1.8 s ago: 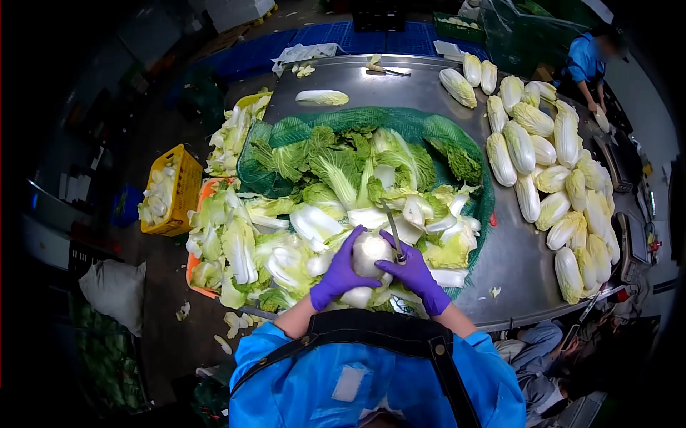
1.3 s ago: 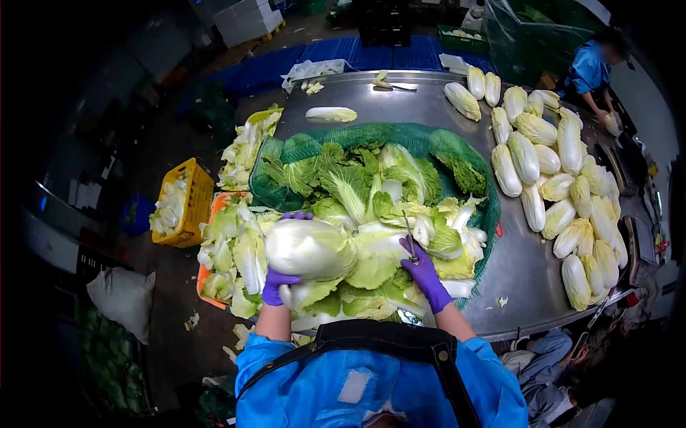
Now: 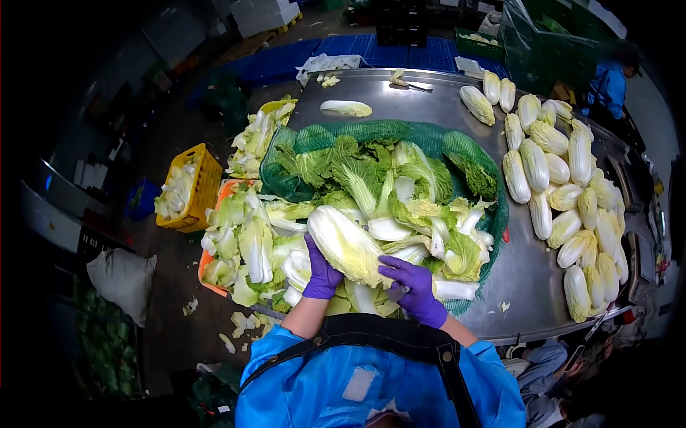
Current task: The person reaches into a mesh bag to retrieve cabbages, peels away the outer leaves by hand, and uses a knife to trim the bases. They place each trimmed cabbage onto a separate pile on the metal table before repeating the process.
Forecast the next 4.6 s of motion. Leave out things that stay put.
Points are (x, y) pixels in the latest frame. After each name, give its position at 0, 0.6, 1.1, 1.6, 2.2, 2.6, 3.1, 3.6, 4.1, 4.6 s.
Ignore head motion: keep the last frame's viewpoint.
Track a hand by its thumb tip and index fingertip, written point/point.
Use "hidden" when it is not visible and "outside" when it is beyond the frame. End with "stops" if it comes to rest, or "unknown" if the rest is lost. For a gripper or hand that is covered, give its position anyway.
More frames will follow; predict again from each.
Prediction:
curved trimming knife: (394, 286) (406, 256) (392, 259) (421, 268) (406, 271) (403, 284) (379, 293) (411, 261) (402, 245) (392, 249)
napa cabbage: (347, 246) (364, 265) (372, 264) (343, 240) (333, 248) (352, 244) (358, 245) (361, 243) (376, 248) (381, 252)
left hand: (304, 235)/(334, 219) (359, 275)/(362, 233) (376, 286)/(367, 238) (332, 239)/(329, 220) (313, 228)/(337, 208) (311, 239)/(344, 224) (325, 235)/(358, 225) (321, 237)/(348, 223) (390, 275)/(368, 222) (394, 278)/(373, 228)
right hand: (391, 281)/(380, 266) (384, 279)/(395, 237) (388, 283)/(392, 242) (407, 273)/(402, 248) (382, 291)/(393, 244) (380, 299)/(394, 247) (381, 300)/(377, 258) (383, 285)/(395, 243) (387, 266)/(400, 230) (396, 264)/(402, 235)

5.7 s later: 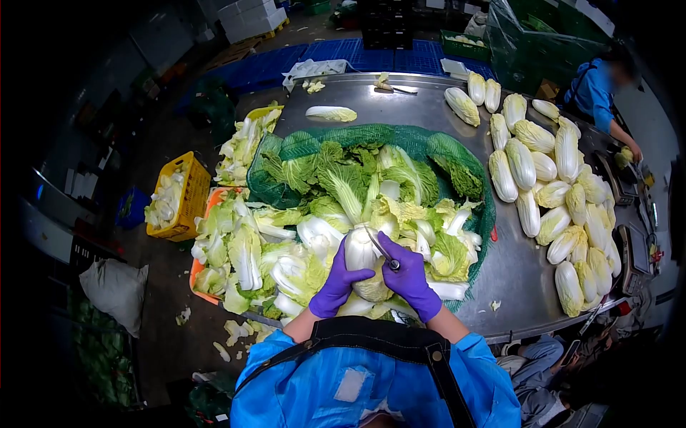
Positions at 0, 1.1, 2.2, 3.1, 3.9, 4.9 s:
curved trimming knife: (382, 249) (485, 298) (410, 255) hidden (472, 224) (429, 177)
napa cabbage: (364, 260) (310, 226) (370, 243) (589, 168) (576, 202) (576, 202)
heap of loose cabbage leaves: (317, 250) (317, 250) (317, 250) (398, 239) (293, 252) (251, 238)
left hand: (374, 273)/(360, 235) (286, 225)/(291, 211) (344, 239)/(357, 228) (379, 249)/(387, 228) (328, 276)/(338, 266) (399, 218)/(408, 192)
right hand: (387, 262)/(381, 234) (443, 272)/(448, 266) (383, 283)/(396, 245) (578, 170)/(591, 179) (456, 239)/(456, 230) (423, 195)/(429, 177)

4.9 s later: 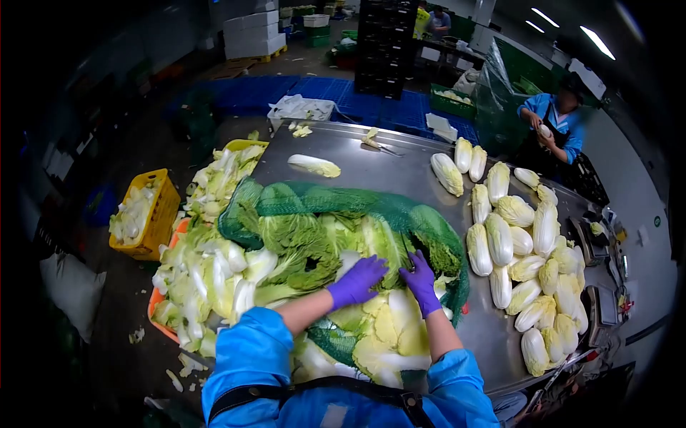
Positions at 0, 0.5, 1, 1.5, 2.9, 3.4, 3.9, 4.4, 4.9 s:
curved trimming knife: (409, 253) (463, 228) (470, 231) (459, 273) (365, 329) (389, 304) (378, 316) (392, 314) (394, 315)
napa cabbage: (437, 244) (437, 237) (431, 253) (335, 336) (327, 336) (341, 323) (352, 333) (367, 337) (364, 336)
left hand: (375, 293)/(388, 269) (432, 267)/(427, 251) (432, 246)/(434, 248) (311, 364)/(319, 325) (304, 360)/(305, 328) (328, 364)/(317, 328) (350, 329)/(339, 311) (367, 333)/(357, 308) (360, 330)/(354, 306)
right hand: (401, 270)/(410, 252) (447, 243)/(464, 228) (456, 242)/(455, 245) (444, 294)/(464, 273) (372, 344)/(371, 341) (388, 326)/(385, 311) (365, 334)/(385, 324) (375, 335)/(383, 314) (375, 331)/(380, 318)

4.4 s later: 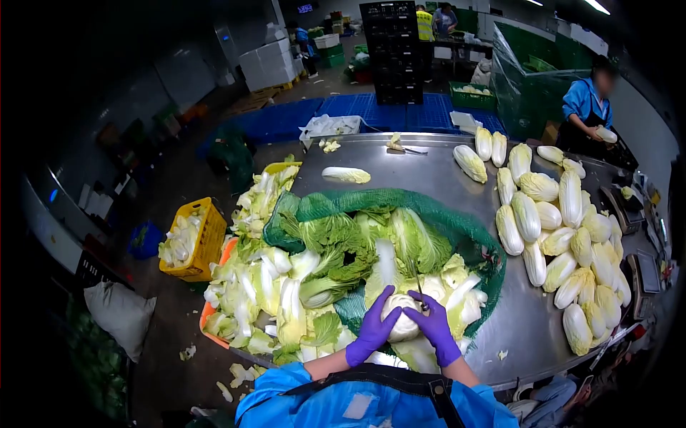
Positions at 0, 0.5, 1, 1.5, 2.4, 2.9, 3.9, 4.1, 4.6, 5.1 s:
curved trimming knife: (420, 291) (423, 292) (423, 291) (437, 284) (447, 292) (454, 298) (466, 307) (474, 288) (412, 313) (438, 299)
napa cabbage: (401, 318) (397, 317) (399, 316) (385, 323) (395, 311) (375, 308) (353, 303) (340, 291) (342, 308) (359, 290)
left hand: (397, 310)/(388, 288) (391, 307)/(385, 287) (395, 313)/(385, 287) (366, 317)/(357, 292) (393, 334)/(404, 293) (379, 321)/(371, 280) (316, 313)/(307, 263) (306, 312)/(285, 253) (280, 314)/(285, 258) (319, 287)/(339, 270)
right hand: (405, 312)/(413, 293) (406, 309)/(411, 297) (405, 300)/(414, 285) (423, 290)/(439, 282) (399, 324)/(415, 301) (425, 322)/(440, 316) (458, 299)/(452, 301) (460, 298)/(464, 288) (408, 321)/(401, 327) (407, 318)/(413, 323)

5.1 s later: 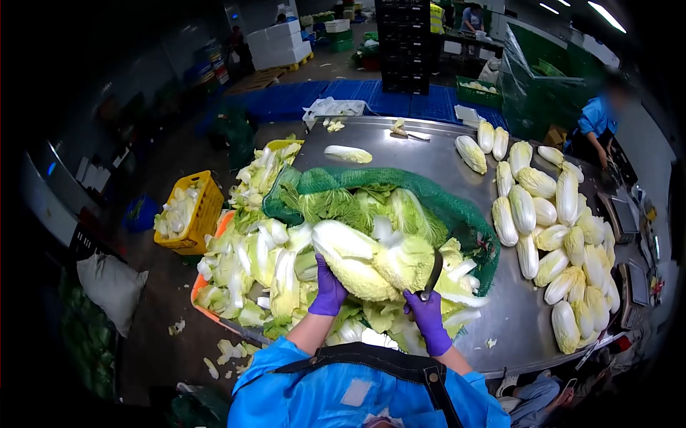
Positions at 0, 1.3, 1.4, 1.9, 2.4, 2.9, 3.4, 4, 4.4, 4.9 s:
curved trimming knife: (433, 276) (457, 257) (453, 255) (423, 281) (425, 282) (392, 304) (405, 303) (401, 317) (420, 302) (409, 300)
napa cabbage: (356, 262) (347, 287) (347, 290) (369, 258) (344, 255) (365, 269) (365, 270) (368, 275) stops
left hand: (316, 256)/(337, 242) (315, 261)/(363, 254) (316, 261)/(367, 257) (331, 261)/(342, 239) (309, 251)/(327, 238) (333, 261)/(356, 248) (331, 263)/(354, 254) (332, 261)/(357, 252) (335, 262)/(358, 254) (349, 269)/(360, 259)
right hand: (402, 293)/(407, 299) (427, 274)/(433, 274) (432, 270)/(438, 270) (389, 310)/(399, 282) (407, 304)/(417, 278) (387, 318)/(392, 284) (389, 315)/(391, 290) (386, 327)/(385, 294) (395, 318)/(395, 292) (392, 310)/(393, 292)

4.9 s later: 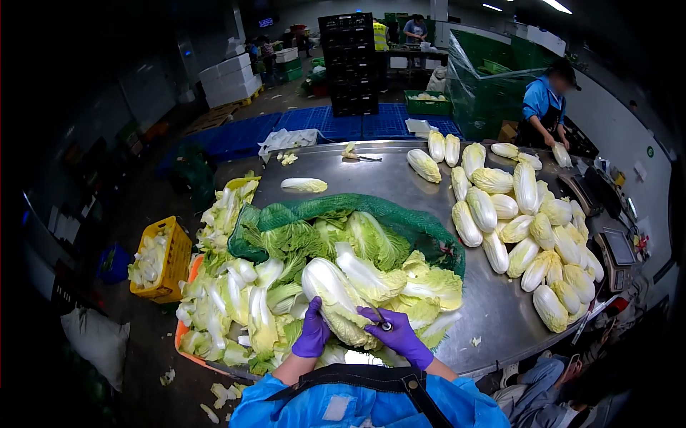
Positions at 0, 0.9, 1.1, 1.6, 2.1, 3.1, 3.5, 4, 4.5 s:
curved trimming knife: (378, 317) (404, 284) (373, 306) (399, 294) (440, 276) (371, 297) (371, 298) (380, 292) (403, 283)
napa cabbage: (339, 302) (320, 305) (329, 297) (325, 307) (301, 321) (350, 312) (351, 313) (353, 314) (337, 308)
left hand: (316, 297)/(326, 286) (276, 302)/(312, 282) (293, 298)/(315, 281) (301, 300)/(318, 293) (264, 309)/(319, 290) (363, 328)/(340, 285) (364, 330)/(343, 288) (362, 333)/(349, 289) (337, 311)/(331, 285)
right hand: (364, 329)/(361, 312) (384, 302)/(396, 279) (353, 337)/(356, 309) (380, 314)/(381, 308) (429, 290)/(435, 277) (369, 317)/(370, 281) (372, 315)/(372, 285) (376, 318)/(370, 283) (386, 311)/(376, 283)

